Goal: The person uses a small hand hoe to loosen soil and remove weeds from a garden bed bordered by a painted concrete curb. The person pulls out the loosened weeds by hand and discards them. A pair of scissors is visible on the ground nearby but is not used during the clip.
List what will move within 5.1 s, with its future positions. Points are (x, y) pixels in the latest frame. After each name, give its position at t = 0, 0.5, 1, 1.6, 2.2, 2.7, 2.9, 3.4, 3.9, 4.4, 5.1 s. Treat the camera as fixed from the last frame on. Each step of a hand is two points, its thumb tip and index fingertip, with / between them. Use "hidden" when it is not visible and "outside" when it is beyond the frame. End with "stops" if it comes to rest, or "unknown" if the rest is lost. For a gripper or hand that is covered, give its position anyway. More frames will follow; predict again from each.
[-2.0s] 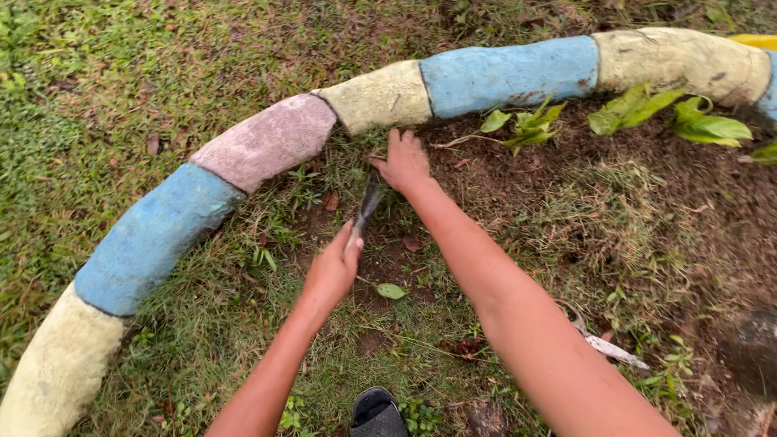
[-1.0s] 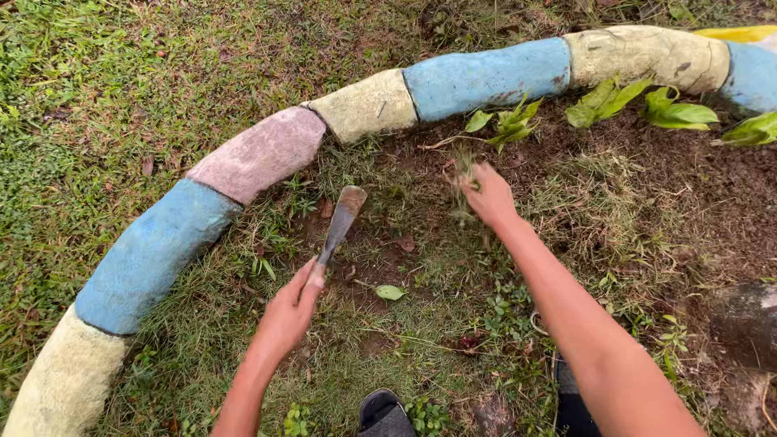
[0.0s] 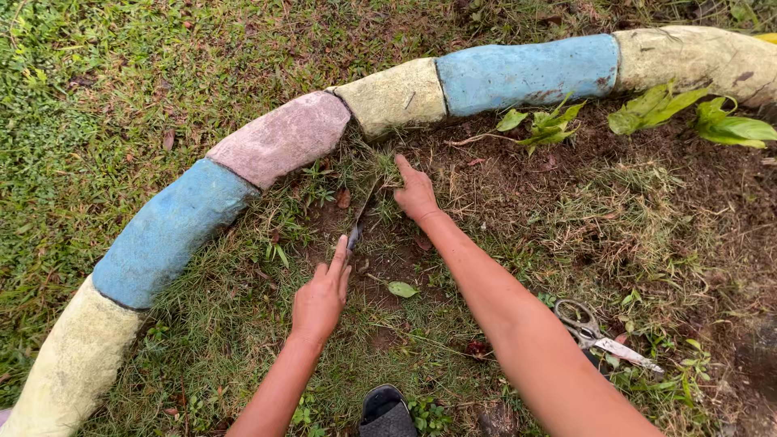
small metal hand hoe: (358, 226) (347, 220) (344, 220) (369, 248) (342, 231) (356, 229) (355, 250) (339, 238) (356, 229) (351, 248) (355, 218)
clump of grassy weeds: (386, 168) (398, 172) (360, 160) (440, 207) (333, 180) (395, 203) (441, 204) (412, 202) (386, 200) (399, 172) (393, 153)
left hand: (348, 273)/(342, 237) (341, 245)/(334, 230) (343, 248)/(329, 217) (351, 304)/(344, 273) (345, 257)/(336, 237) (351, 280)/(341, 244) (347, 292)/(336, 259) (340, 276)/(333, 256) (334, 283)/(341, 241) (330, 287)/(328, 268) (340, 248)/(337, 235)
right hand: (400, 190)/(399, 152) (417, 179)/(402, 154) (386, 163)/(379, 135) (442, 213)/(431, 194) (369, 179)/(349, 164) (407, 221)/(392, 192) (440, 208)/(437, 178) (356, 173)/(348, 154) (403, 214)/(393, 195) (413, 191)/(398, 161) (406, 170)/(405, 143)

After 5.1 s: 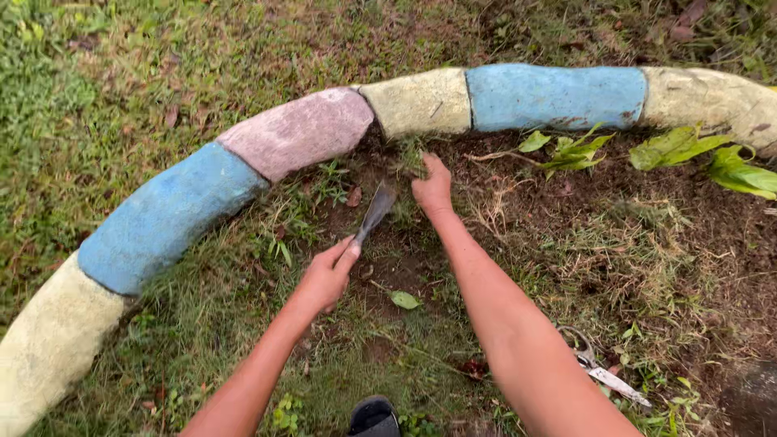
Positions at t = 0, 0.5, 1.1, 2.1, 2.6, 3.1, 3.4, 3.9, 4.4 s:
small metal hand hoe: (369, 223) (395, 258) (406, 207) (384, 202) (385, 218) (412, 205) (431, 261) (432, 248) (418, 232)
clump of grassy weeds: (409, 160) (440, 211) (425, 156) (535, 197) (506, 215) (524, 276) hidden hidden hidden
left hand: (352, 253)/(348, 238) (368, 308)/(375, 268) (397, 227)/(388, 211) (353, 248)/(369, 213) (363, 264)/(372, 229) (395, 251)/(393, 208) (443, 306)/(418, 282) (447, 289)/(425, 267) (437, 263)/(416, 249)
right hand: (419, 179)/(422, 152) (438, 212)/(437, 197) (442, 171)/(443, 141) (508, 211)/(523, 197) (530, 232)/(514, 196) (509, 255)/(499, 245) (464, 186)/(458, 178) (421, 168)/(397, 161) (406, 163)/(399, 154)

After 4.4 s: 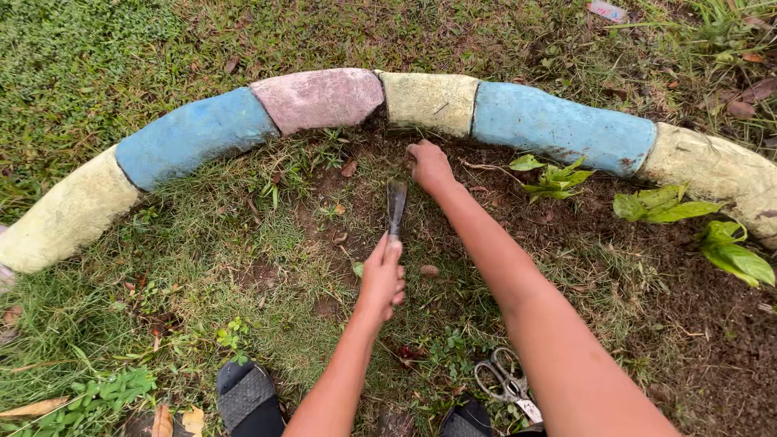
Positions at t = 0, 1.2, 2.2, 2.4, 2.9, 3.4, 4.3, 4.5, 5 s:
small metal hand hoe: (395, 223) (381, 209) (392, 216) (384, 234) (380, 211) (376, 218) (383, 202) (390, 222) (380, 217)
clump of roots and soil: hidden hidden hidden hidden hidden (398, 143) (405, 158) (416, 156) (445, 200)
left hand: (401, 254)/(391, 240) (376, 240)/(373, 226) (389, 242)/(387, 229) (385, 261)/(379, 245) (371, 249)/(362, 223) (378, 252)/(368, 236) (368, 236)/(362, 220) (374, 270)/(370, 240) (364, 264)/(363, 230)
right hand: (414, 165)/(410, 156) (416, 170)/(423, 155) (419, 152)/(418, 147) (424, 155)/(420, 144) (421, 153)/(423, 150) (422, 137)/(427, 126) (418, 161)/(408, 147) (423, 155)/(416, 149) (426, 206)/(428, 193)

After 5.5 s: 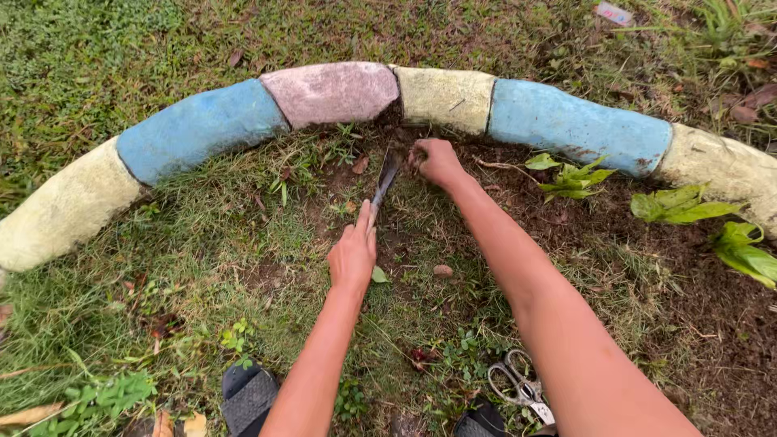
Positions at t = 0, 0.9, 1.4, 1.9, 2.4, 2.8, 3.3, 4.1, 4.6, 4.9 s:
small metal hand hoe: (381, 191) (365, 225) (348, 215) (363, 235) (374, 196) (371, 174) (378, 212) (373, 202) (410, 222) (376, 186)
clump of roots and soil: (409, 158) (380, 166) (398, 162) (403, 191) (408, 219) (413, 244) hidden hidden hidden hidden
left hand: (372, 231)/(367, 200) (356, 269)/(344, 251) (337, 254)/(332, 229) (351, 272)/(344, 245) (346, 238)/(361, 208) (339, 217)/(358, 188) (349, 256)/(357, 221) (355, 242)/(347, 215) (353, 249)/(395, 223) (332, 221)/(355, 194)
right hand: (421, 164)/(414, 159) (390, 170)/(384, 165) (407, 155)/(405, 152) (400, 179)/(395, 166) (429, 169)/(430, 138) (421, 242)/(412, 226) (438, 143)/(433, 121) (438, 180)/(432, 181) (444, 162)/(457, 143) (429, 221)/(429, 213)

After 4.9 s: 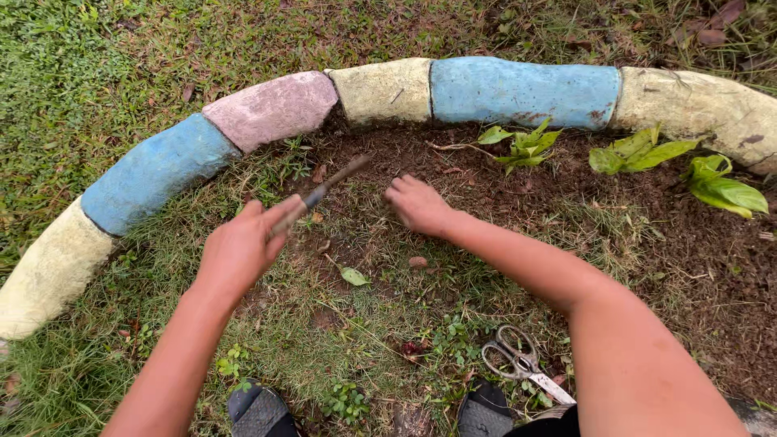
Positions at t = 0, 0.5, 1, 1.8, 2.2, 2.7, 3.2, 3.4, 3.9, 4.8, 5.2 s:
small metal hand hoe: (319, 194) (336, 231) (353, 211) (343, 234) (311, 238) (337, 234) (323, 258) (313, 209) (324, 199) (319, 234) (327, 224)
left hand: (282, 239)/(300, 207) (313, 263)/(312, 240) (333, 246)/(338, 236) (317, 276)/(323, 242) (296, 278)/(299, 265) (328, 262)/(317, 236) (304, 304)/(298, 272) (314, 244)/(309, 228) (340, 229)/(327, 218) (329, 275)/(312, 255) (337, 249)/(323, 233)
right hand: (395, 213)/(393, 205) (397, 159)/(389, 138) (398, 139)/(395, 134) (409, 197)/(408, 195) (354, 187)/(350, 175) (358, 176)/(355, 174) (388, 191)/(385, 192) (357, 185)/(358, 169) (320, 154)/(307, 139) (350, 191)/(350, 184) (298, 163)/(275, 147)

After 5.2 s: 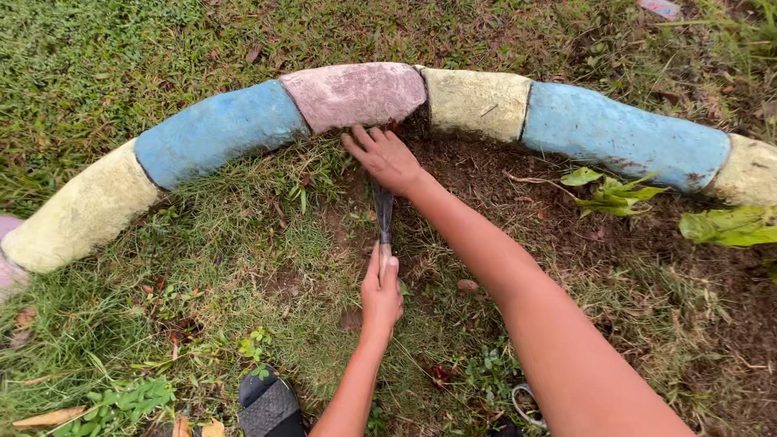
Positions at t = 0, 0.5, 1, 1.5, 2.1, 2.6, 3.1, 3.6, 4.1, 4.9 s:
small metal hand hoe: (385, 226) (372, 201) (366, 223) (370, 212) (374, 197) (371, 197) (367, 232) (395, 266) (452, 203) (421, 240)
left hand: (392, 254)/(377, 233) (380, 229)/(361, 208) (354, 271)/(350, 239) (362, 252)/(356, 214) (382, 230)/(370, 212) (368, 235)/(355, 206) (340, 280)/(352, 252) (357, 303)/(373, 271) (439, 225)/(433, 212) (389, 275)/(405, 245)
right hand: (367, 155)/(350, 134) (378, 150)/(370, 142) (404, 219)/(398, 216) (408, 197)/(396, 191) (383, 148)/(375, 136) (393, 203)/(395, 198) (453, 195)/(448, 171) (480, 169)/(485, 156) (491, 160)/(490, 156) (481, 181)/(470, 176)

